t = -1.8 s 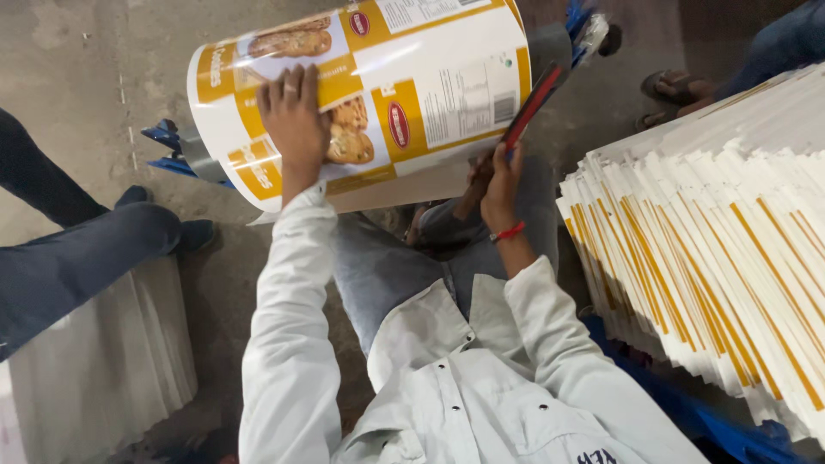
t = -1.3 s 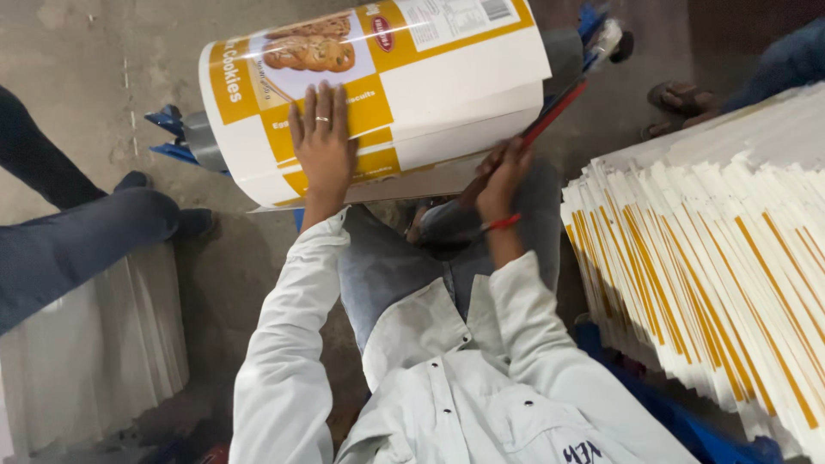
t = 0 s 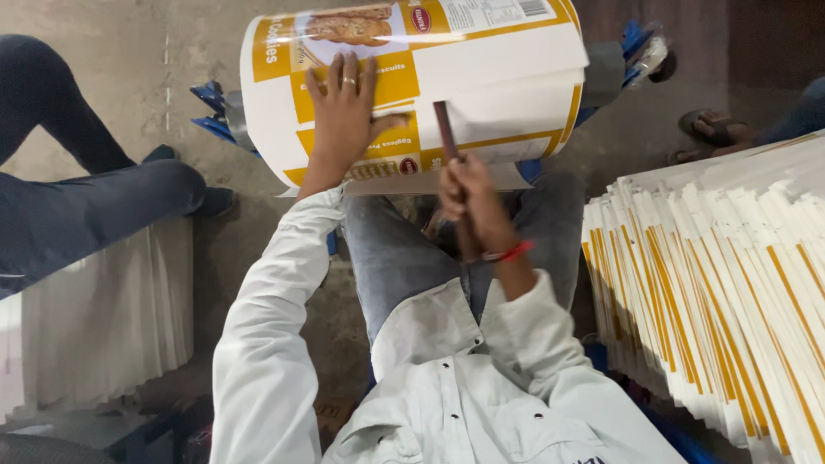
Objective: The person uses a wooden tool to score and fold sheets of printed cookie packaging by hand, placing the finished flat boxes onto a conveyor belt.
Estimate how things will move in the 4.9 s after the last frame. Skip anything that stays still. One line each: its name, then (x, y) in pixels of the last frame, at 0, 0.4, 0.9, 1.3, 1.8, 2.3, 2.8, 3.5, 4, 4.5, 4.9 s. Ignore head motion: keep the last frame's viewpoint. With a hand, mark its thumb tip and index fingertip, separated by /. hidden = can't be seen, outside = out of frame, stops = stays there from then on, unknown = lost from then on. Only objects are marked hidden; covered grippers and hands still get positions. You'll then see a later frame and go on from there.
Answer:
red knife with wooden handle: (455, 174) (503, 159) (559, 146) (448, 183) (486, 168) (540, 144) (443, 189) (472, 181) (545, 148) (528, 146) (465, 162)
left hand: (386, 114)/(366, 58) (375, 55)/(365, 32) (388, 112)/(378, 62) (385, 129)/(378, 71) (382, 60)/(371, 31) (387, 105)/(380, 57) (391, 109)/(382, 60) (391, 112)/(380, 62) (381, 76)/(371, 39) (379, 98)/(370, 46) (388, 112)/(362, 57)
right hand: (454, 162)/(453, 170) (496, 161)/(494, 166) (554, 140)/(547, 147) (444, 179)/(444, 187) (480, 170)/(478, 178) (529, 145)/(523, 150) (447, 171)/(445, 181) (468, 173)/(471, 190) (538, 146)/(530, 153) (506, 146)/(500, 152) (458, 151)/(457, 165)

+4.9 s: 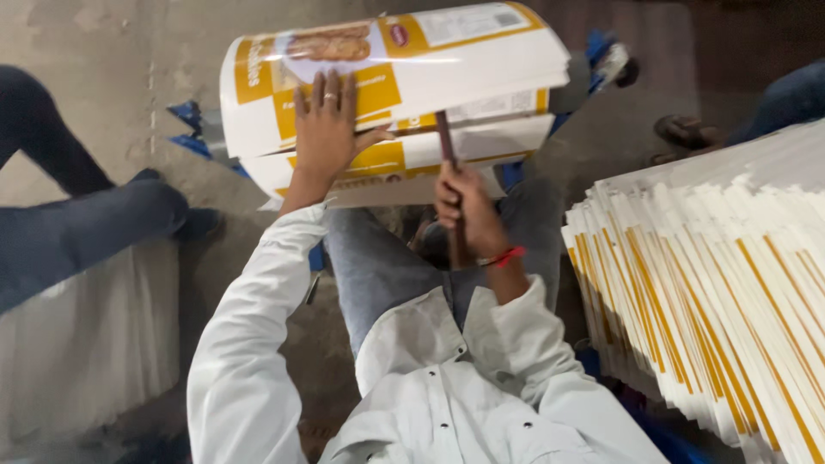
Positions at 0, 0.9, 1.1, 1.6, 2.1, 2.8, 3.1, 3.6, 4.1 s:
red knife with wooden handle: (451, 178) (535, 156) (505, 146) (438, 214) (464, 218) (539, 153) (508, 174) (438, 211) (463, 198)
stack of yellow cookie packaging sheets: (393, 90) (389, 104) (395, 103) (416, 115) (427, 109) (401, 97) (402, 109) (411, 105) (405, 98)
left hand: (373, 130)/(346, 77) (364, 110)/(351, 67) (364, 108)/(348, 65) (381, 145)/(369, 106) (391, 141)/(376, 97) (367, 118)/(357, 74) (370, 111)/(358, 66) (379, 148)/(368, 98) (377, 121)/(360, 85)
right hand: (444, 167)/(443, 181) (534, 148)/(530, 152) (504, 142)/(506, 142) (431, 192)/(434, 196) (459, 208)/(463, 220) (532, 152)/(523, 159) (503, 169)/(497, 174) (426, 196)/(424, 192) (458, 196)/(454, 198)

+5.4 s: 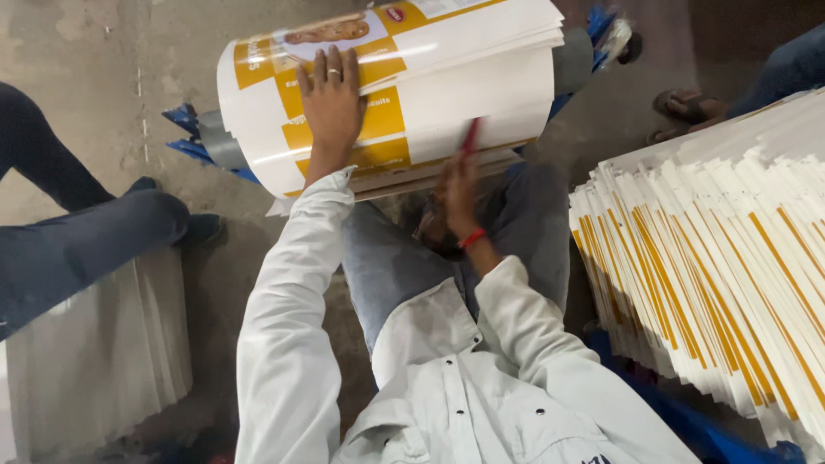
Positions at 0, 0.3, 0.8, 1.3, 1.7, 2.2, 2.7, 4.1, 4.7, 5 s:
red knife with wooden handle: (459, 170) (456, 201) (462, 182) (540, 143) (411, 181) (473, 160) (542, 130) (488, 166) (474, 176) (530, 155)
stack of yellow cookie packaging sheets: (391, 84) (394, 86) (386, 69) (381, 78) (388, 74) (384, 67) (385, 73) (374, 78) (379, 72) (376, 70)
left hand: (364, 99)/(347, 50) (381, 155)/(358, 109) (358, 92)/(342, 46) (352, 106)/(342, 63) (356, 111)/(350, 67) (348, 81)/(334, 42) (368, 106)/(348, 57) (351, 121)/(336, 72) (354, 79)/(332, 37) (335, 46)/(322, 23)
right hand: (462, 155)/(458, 162) (448, 175)/(448, 191) (462, 178)/(459, 195) (537, 137)/(525, 153) (411, 178)/(408, 177) (471, 159)/(469, 176) (543, 128)/(532, 140) (485, 150)/(476, 162) (469, 175)/(465, 187) (531, 153)/(521, 168)

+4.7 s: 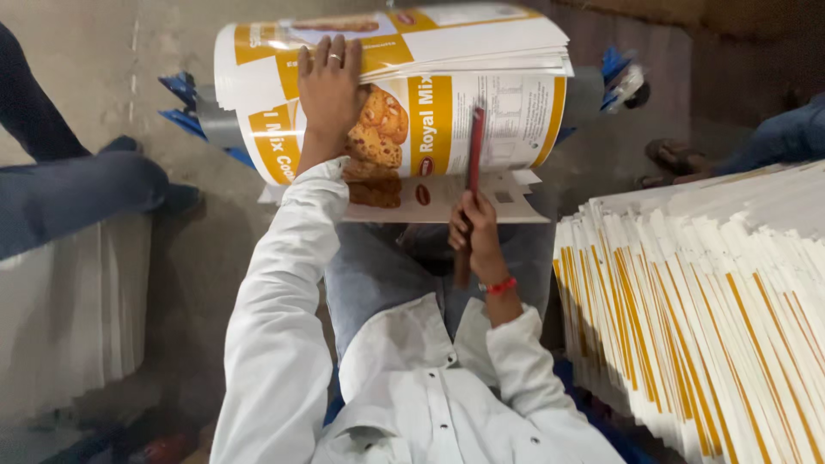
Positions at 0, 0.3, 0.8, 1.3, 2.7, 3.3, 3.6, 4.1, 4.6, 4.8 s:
red knife with wooden handle: (470, 193) (528, 181) (423, 198) (465, 191) (462, 366) stops
stack of yellow cookie packaging sheets: (393, 77) (389, 75) (392, 87) (396, 95) (404, 153) (414, 186) (430, 189) (431, 191) (387, 166) (388, 176)
left hand: (367, 80)/(353, 35) (353, 44)/(343, 20) (356, 135)/(358, 89) (363, 121)/(362, 76) (372, 252)/(379, 218) (260, 235)/(267, 228) (255, 233)/(278, 224) (244, 269)/(282, 249) (347, 286)/(348, 261) (358, 286)/(348, 262)
right hand: (468, 191)/(462, 202) (529, 179)/(518, 192) (427, 205)/(421, 204) (457, 179)/(451, 173) (556, 161)/(539, 164) (560, 271)/(548, 260) (577, 263)/(560, 248) (575, 282)/(570, 253) (464, 280)/(460, 263) (484, 252)/(472, 244)

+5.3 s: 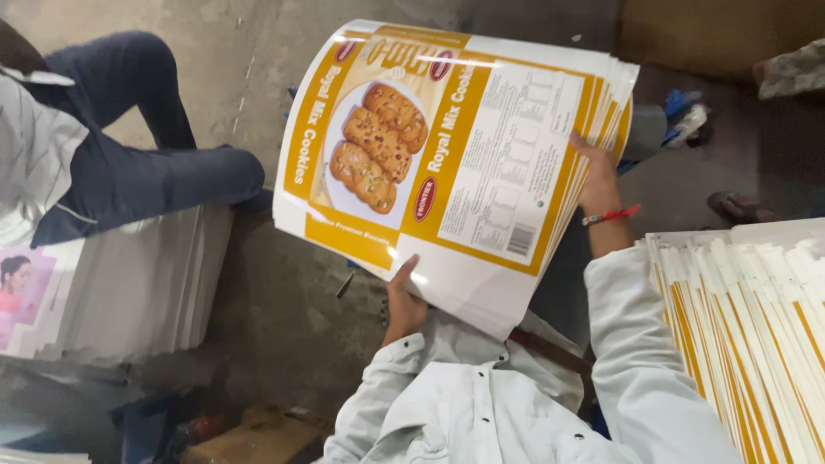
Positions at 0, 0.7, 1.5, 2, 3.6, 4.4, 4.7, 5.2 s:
red knife with wooden handle: (526, 338) (526, 338) (526, 338) (526, 338) (526, 338) (508, 334) (502, 333) (581, 373)
stack of yellow cookie packaging sheets: (454, 168) (417, 188) (417, 174) (420, 171) (406, 181) (620, 96) (628, 105) (376, 298)
stack of white-faced cookie packaging sheets: hidden hidden hidden hidden (711, 119) (436, 132) (439, 165) (385, 167)
left hand: (412, 258)/(410, 242) (309, 278)/(307, 261) (300, 275)/(301, 268) (245, 295)/(257, 289) (278, 223)/(281, 204) (432, 286)/(426, 255) (489, 268)/(482, 259) (485, 273)/(484, 260)
right hand: (572, 136)/(565, 124) (501, 207)/(496, 200) (558, 118)/(548, 110) (508, 230)/(513, 205) outside (379, 287)/(370, 243) (515, 357)/(517, 336) (588, 402)/(600, 379)

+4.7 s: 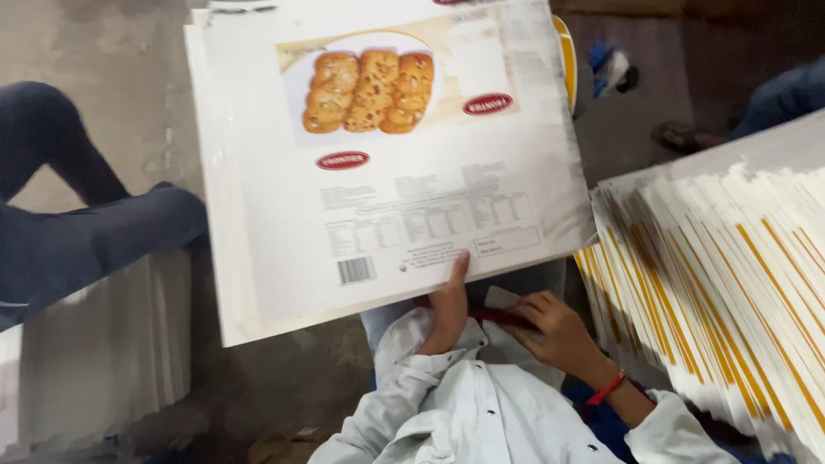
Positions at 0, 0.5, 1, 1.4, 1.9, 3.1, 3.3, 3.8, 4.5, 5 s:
red knife with wooden handle: (492, 316) (573, 335) (690, 316) (634, 211) (594, 23) (505, 322) stops
stack of yellow cookie packaging sheets: (565, 62) (360, 313) (389, 309) (372, 304) hidden (224, 130) (255, 164) (372, 171) (431, 161) (412, 158)
stack of white-faced cookie packaging sheets: (393, 161) (337, 178) (359, 183) (370, 165) (406, 136) (432, 157) (455, 164) (748, 99) hidden hidden
left hand: (467, 253)/(458, 244) (463, 261)/(460, 248) (459, 268)/(459, 254) (466, 257)/(465, 242) (485, 234)/(470, 215) (506, 258)/(502, 248) (545, 273)/(537, 264) (283, 243)/(277, 255) (308, 246)/(317, 243) (302, 239)/(302, 227)
right hand: (511, 333)/(508, 313) (587, 359)/(594, 334) (696, 340)/(704, 342) (630, 217)/(638, 207) (588, 25)/(597, 21) (581, 249)/(554, 233) (625, 204)/(600, 190) outside (386, 295)/(371, 260) (480, 195)/(486, 166)

